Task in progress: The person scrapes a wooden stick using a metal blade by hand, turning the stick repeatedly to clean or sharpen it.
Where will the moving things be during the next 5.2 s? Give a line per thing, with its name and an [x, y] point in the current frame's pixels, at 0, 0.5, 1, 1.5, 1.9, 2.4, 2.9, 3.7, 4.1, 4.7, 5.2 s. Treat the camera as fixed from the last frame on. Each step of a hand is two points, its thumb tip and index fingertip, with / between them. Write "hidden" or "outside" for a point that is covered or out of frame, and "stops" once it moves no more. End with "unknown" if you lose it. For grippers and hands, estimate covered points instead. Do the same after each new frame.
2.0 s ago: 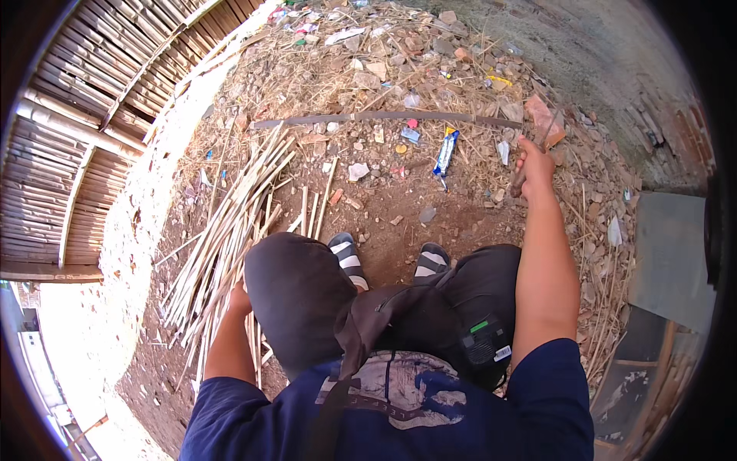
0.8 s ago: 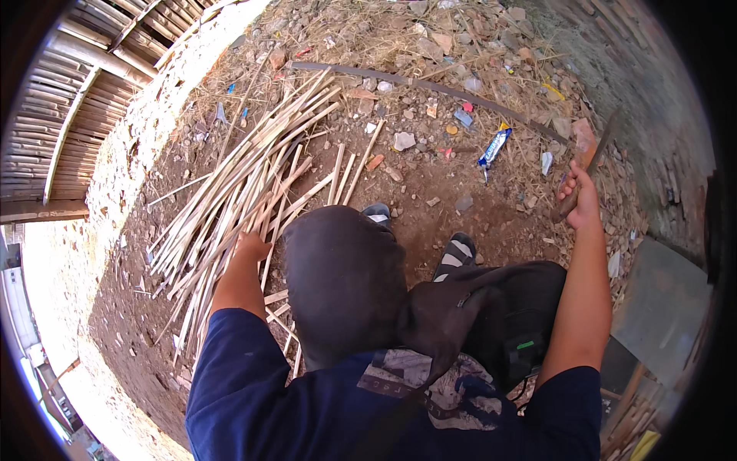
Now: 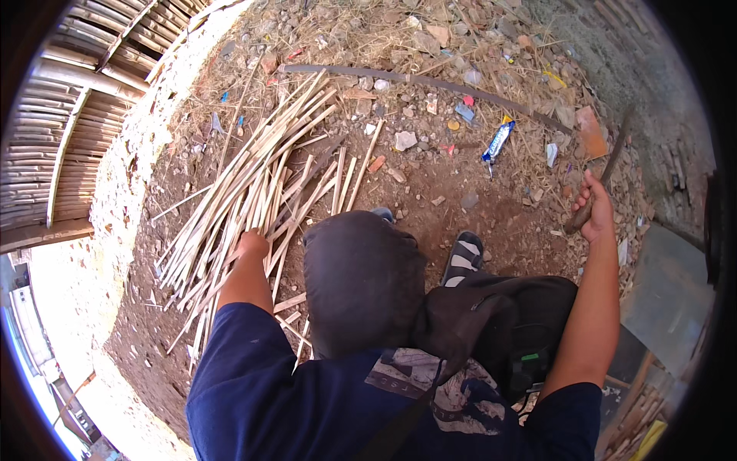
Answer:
machete with dark blade and wooden handle: [608, 168] [591, 155] [584, 131] [528, 107] [510, 137] [546, 105] [508, 131] [515, 125] [522, 118] [482, 153] [550, 122]
long thin bamboo strip: [276, 210] [291, 196] [129, 54] [449, 102] [519, 160] [520, 156] [514, 162] [513, 174] [511, 177] [513, 180] [508, 177]
left hand: [260, 235]/[256, 230] [267, 249]/[261, 245] [150, 194]/[139, 179] [401, 234]/[406, 226] [482, 227]/[471, 236] [475, 249]/[463, 236] [475, 249]/[464, 233] [468, 258]/[462, 236] [469, 259]/[462, 235] [469, 264]/[467, 241] [468, 255]/[464, 235]
right hand: [588, 170]/[587, 184] [569, 165]/[571, 176] [557, 159]/[557, 164] [536, 186]/[538, 173] [531, 200]/[534, 186] [539, 183]/[538, 176] [521, 200]/[523, 187] [527, 200]/[529, 184] [531, 194]/[532, 177] [518, 209]/[523, 196] [534, 185]/[541, 186]

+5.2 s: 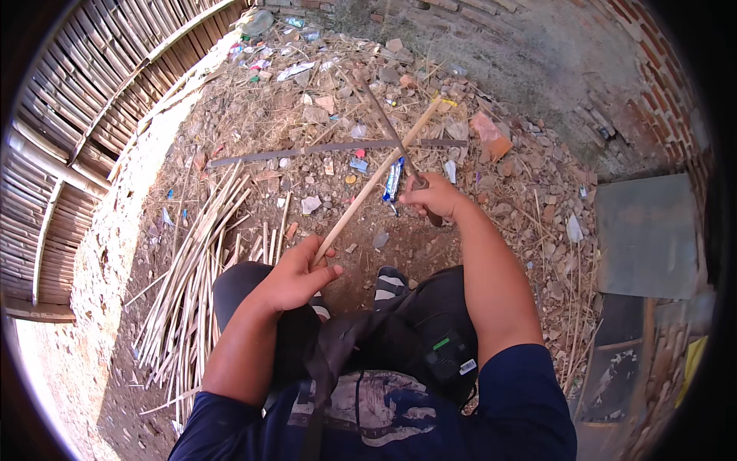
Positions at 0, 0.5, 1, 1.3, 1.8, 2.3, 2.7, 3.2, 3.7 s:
machete with dark blade and wooden handle: [397, 141] [404, 144] [388, 137] [387, 145] [396, 139] [399, 141] [413, 146] [397, 145] [368, 158]
left hand: [336, 272]/[333, 258] [336, 269]/[333, 257] [336, 266]/[330, 256] [332, 255]/[329, 258] [339, 260]/[331, 262] [344, 268]/[334, 263] stops
right hand: [401, 199]/[410, 198] [409, 198]/[414, 196] [403, 205]/[409, 200] [400, 206]/[403, 198] [415, 198]/[423, 188] [413, 200]/[418, 196] [411, 198]/[418, 197] [407, 203]/[413, 196] [398, 214]/[402, 196]

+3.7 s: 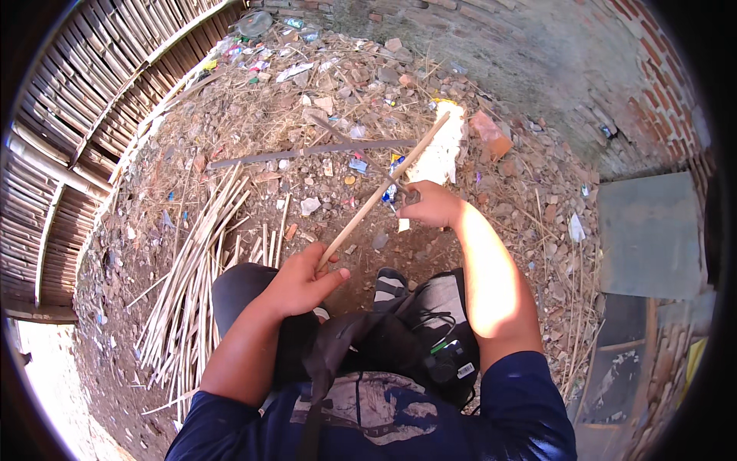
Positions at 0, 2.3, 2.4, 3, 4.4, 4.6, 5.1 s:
machete with dark blade and wooden handle: [368, 159] [336, 198] [338, 192] [323, 205] [373, 151] [325, 210] [330, 208]
long thin bamboo strip: [367, 206] [362, 202] [363, 208] stops
left hand: [343, 276]/[332, 263] [317, 254]/[322, 262] [320, 256]/[323, 265] [317, 258]/[322, 273] [315, 274]/[316, 270] [316, 279]/[317, 270] [319, 282]/[321, 273]
right hand: [399, 216]/[403, 198] [392, 230]/[391, 211] [392, 229]/[393, 211] [381, 235]/[385, 221] [399, 215]/[404, 207] [388, 233]/[391, 221] [387, 233]/[389, 219]

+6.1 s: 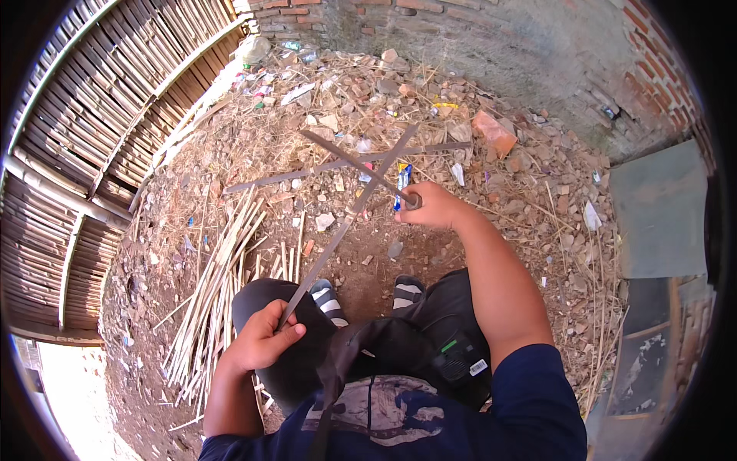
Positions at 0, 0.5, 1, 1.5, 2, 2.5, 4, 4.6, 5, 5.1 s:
machete with dark blade and wooden handle: [363, 168] [387, 147] [399, 138] [423, 134] [332, 193] [325, 203] [316, 246] [363, 173] [333, 208] [350, 186]
long thin bamboo strip: [343, 228] [318, 244] [344, 222] [347, 265] [302, 239] [325, 245] [310, 265] [315, 245] [310, 248] [314, 242]
left hand: [301, 331]/[291, 327] [278, 337]/[273, 337] [316, 280]/[308, 286] [260, 383]/[245, 371] [256, 368]/[253, 373] [251, 359]/[248, 374] [247, 354]/[248, 373] stops
right hand: [398, 223]/[403, 212] [395, 205]/[399, 201] [383, 203]/[376, 198] [403, 178]/[396, 170] [381, 231]/[385, 202] [374, 236]/[381, 219] [375, 260]/[380, 241] [385, 228]/[396, 220] [382, 246]/[388, 231] [386, 235]/[393, 221]

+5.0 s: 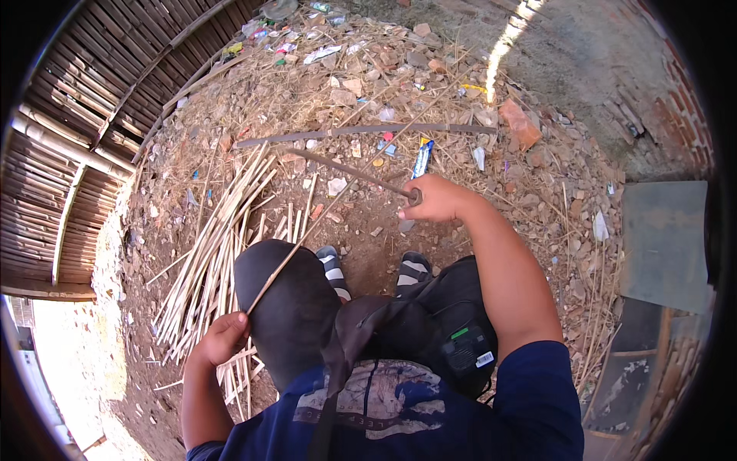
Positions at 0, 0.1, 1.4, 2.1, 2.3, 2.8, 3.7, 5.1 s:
machete with dark blade and wooden handle: [356, 173] [377, 152] [366, 148] [325, 209] [354, 156] [357, 158] [366, 150] [363, 147]
left hand: [243, 317]/[241, 339] [245, 316]/[243, 338] [255, 327]/[254, 346] [253, 325]/[252, 347] stops
right hand: [403, 219]/[410, 204] [408, 209]/[415, 195] [397, 206]/[403, 192] [385, 230]/[391, 208] [391, 213]/[399, 200] [391, 218]/[397, 205] [398, 209]/[406, 191] [395, 206]/[402, 192]

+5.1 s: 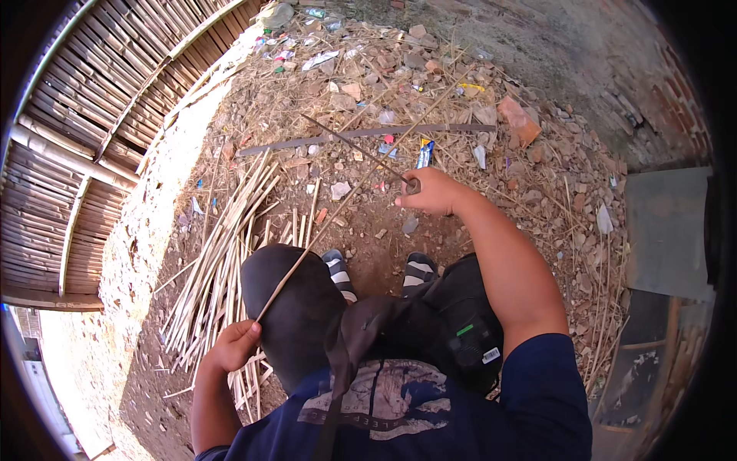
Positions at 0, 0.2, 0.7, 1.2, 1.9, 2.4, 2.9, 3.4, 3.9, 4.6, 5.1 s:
machete with dark blade and wooden handle: [363, 151] [329, 226] [329, 228] [351, 185] [333, 200] [320, 223] [332, 204] [341, 188] [331, 190] [344, 173] [348, 185]
long thin bamboo strip: [335, 213] [333, 222] [332, 219] [331, 218] [321, 206] [333, 217] [334, 216] [334, 220] [341, 217] [332, 215] [338, 218]
left hand: [259, 324]/[255, 345] [259, 327]/[256, 346] [258, 326]/[254, 346] [263, 337]/[254, 347] [254, 331]/[252, 335] [260, 329]/[256, 335] [258, 325]/[253, 329] stops
right hand: [396, 207]/[403, 193] [389, 236]/[391, 214] [389, 240]/[390, 218] [405, 219]/[406, 194] [386, 229]/[391, 210] [382, 241]/[381, 217] [388, 236]/[388, 214] [389, 228]/[390, 206] [382, 233]/[384, 212] [385, 218]/[390, 201] [394, 220]/[397, 202]

